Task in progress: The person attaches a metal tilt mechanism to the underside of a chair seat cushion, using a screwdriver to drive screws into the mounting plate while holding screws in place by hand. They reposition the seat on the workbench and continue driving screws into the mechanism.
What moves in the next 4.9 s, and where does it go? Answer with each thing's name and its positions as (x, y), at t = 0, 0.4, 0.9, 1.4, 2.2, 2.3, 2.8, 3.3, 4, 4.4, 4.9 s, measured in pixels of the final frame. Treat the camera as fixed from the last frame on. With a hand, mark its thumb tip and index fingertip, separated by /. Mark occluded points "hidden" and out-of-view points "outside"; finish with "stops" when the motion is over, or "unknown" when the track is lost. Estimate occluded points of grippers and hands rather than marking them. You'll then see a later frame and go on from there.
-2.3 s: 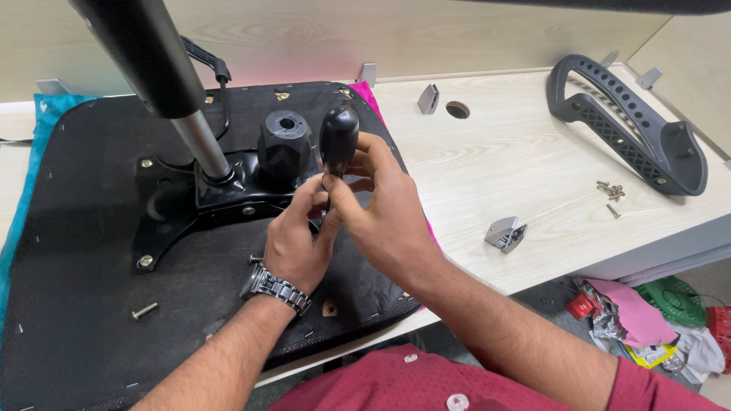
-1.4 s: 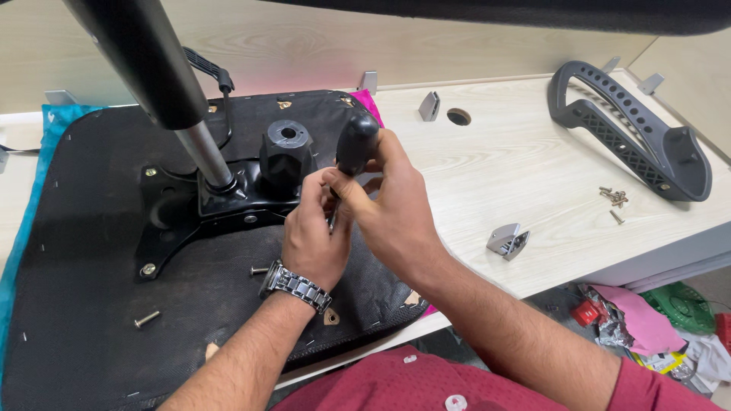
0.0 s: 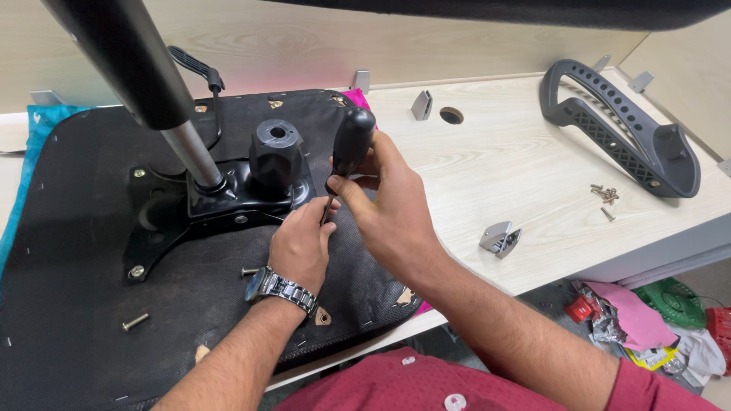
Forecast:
left hand: (333, 225)/(331, 205) (329, 226)/(335, 208) (336, 226)/(334, 215) (333, 226)/(332, 217) (337, 225)/(329, 222) (335, 224)/(332, 217) (334, 224)/(332, 218) (336, 225)/(332, 216) (336, 226)/(329, 223) stops
right hand: (332, 177)/(344, 135) (330, 178)/(347, 139) (342, 178)/(353, 129) (334, 178)/(350, 148) (328, 186)/(341, 159) (332, 179)/(343, 149) (335, 179)/(345, 151) (335, 178)/(346, 144) (323, 189)/(339, 150) (329, 183)/(345, 146) (326, 183)/(345, 148)

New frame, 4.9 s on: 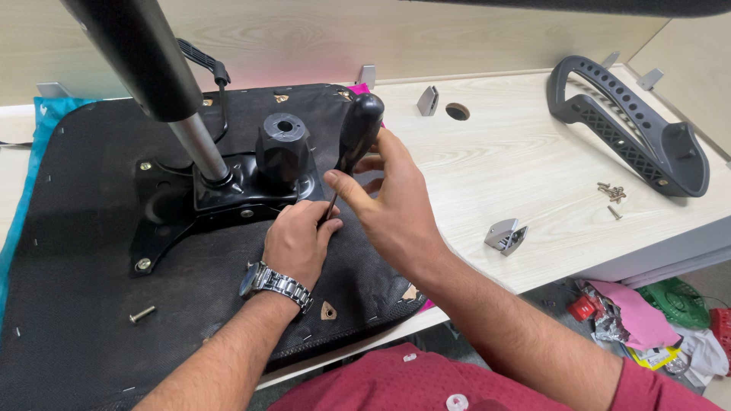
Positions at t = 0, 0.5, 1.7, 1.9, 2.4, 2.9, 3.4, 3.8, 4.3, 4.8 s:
black-handled screwdriver: (355, 144) (356, 142) (351, 151) (357, 161) (363, 155) (347, 152) (346, 149) (338, 148) (332, 143) (340, 147)
right hand: (330, 177)/(349, 142) (341, 173)/(346, 144) (341, 178)/(341, 149) (323, 184)/(342, 162) (334, 178)/(348, 140) (326, 183)/(342, 158) (325, 181)/(339, 158) (322, 182)/(337, 157) (317, 183)/(335, 138) (332, 178)/(334, 141)

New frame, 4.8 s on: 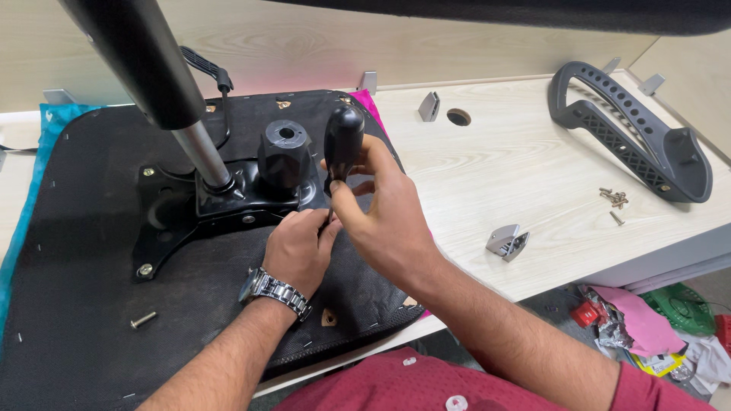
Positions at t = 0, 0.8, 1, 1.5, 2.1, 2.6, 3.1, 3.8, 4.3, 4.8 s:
black-handled screwdriver: (342, 152) (344, 155) (341, 150) (354, 155) (360, 162) (356, 156) (354, 158) (334, 164) (362, 164) (356, 160)
right hand: (333, 183)/(335, 146) (324, 191)/(340, 163) (333, 188)/(339, 150) (339, 187)/(343, 158) (339, 186)/(347, 144) (336, 185)/(350, 162) (331, 185)/(339, 156) (320, 194)/(337, 167) (344, 191)/(345, 164) (337, 187)/(344, 145)

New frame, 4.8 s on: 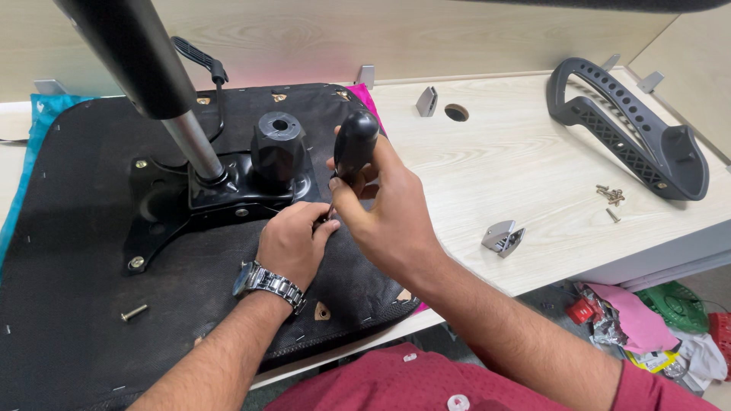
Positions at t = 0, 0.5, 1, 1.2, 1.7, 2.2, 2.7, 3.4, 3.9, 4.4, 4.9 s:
right hand: (333, 181)/(340, 139) (337, 175)/(349, 136) (335, 184)/(343, 156) (317, 176)/(340, 147) (317, 189)/(335, 159) (318, 187)/(337, 165) (328, 185)/(336, 154) (306, 191)/(334, 174) (322, 185)/(335, 160) (321, 180)/(348, 165) (326, 181)/(341, 154)

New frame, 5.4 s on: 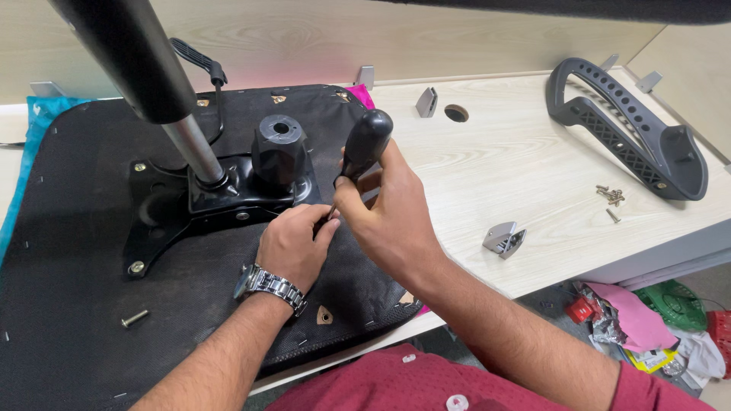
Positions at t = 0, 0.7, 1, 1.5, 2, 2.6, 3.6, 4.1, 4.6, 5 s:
black-handled screwdriver: (361, 154) (361, 155) (355, 157) (360, 154) (360, 148) (351, 161) (350, 155) (341, 149) (331, 157) (350, 169)
right hand: (341, 181)/(350, 159) (325, 185)/(344, 157) (331, 187)/(336, 141) (335, 179)/(345, 146) (339, 181)/(347, 158) (324, 189)/(335, 165) (330, 188)/(335, 168) (325, 187)/(337, 161) (320, 192)/(332, 172) (311, 195)/(331, 177)

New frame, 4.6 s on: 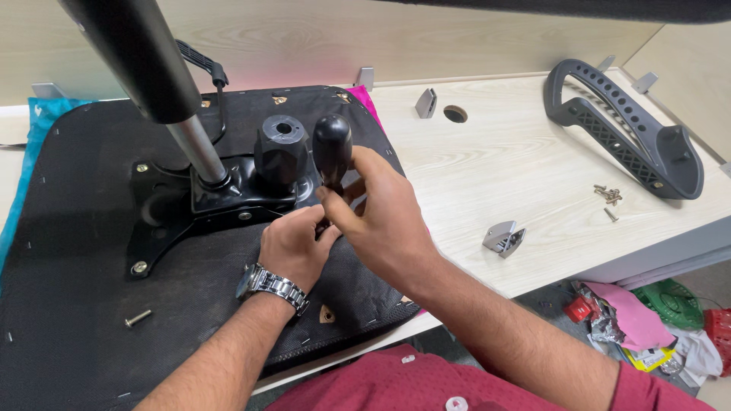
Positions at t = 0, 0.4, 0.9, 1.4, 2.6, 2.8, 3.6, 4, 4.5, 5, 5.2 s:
black-handled screwdriver: (331, 158) (350, 169) (346, 170) (349, 166) (375, 215) (373, 216) (379, 215) (387, 210) (385, 213) (387, 217) (412, 238)
silver screw: (138, 317) (138, 317) (138, 317) (138, 317) (138, 317) (138, 317) (138, 317) (138, 317) (192, 289) (231, 268) (225, 264)
left hand: (339, 227)/(324, 225) (337, 226)/(326, 224) (339, 224)/(328, 220) (340, 224)/(331, 218) (332, 223)/(336, 216) (326, 227)/(333, 219) (275, 259)/(284, 257) (251, 279)/(247, 262) (197, 289)/(202, 276) (232, 282)/(229, 259) (165, 325)/(165, 305)
right hand: (320, 192)/(332, 172) (312, 195)/(332, 177) (317, 195)/(340, 174) (328, 202)/(332, 174) (361, 219)/(365, 208) (361, 222)/(366, 206) (364, 220)/(365, 208) (375, 211)/(372, 214) (373, 216)/(374, 208) (373, 221)/(373, 215) (399, 249)/(399, 248)

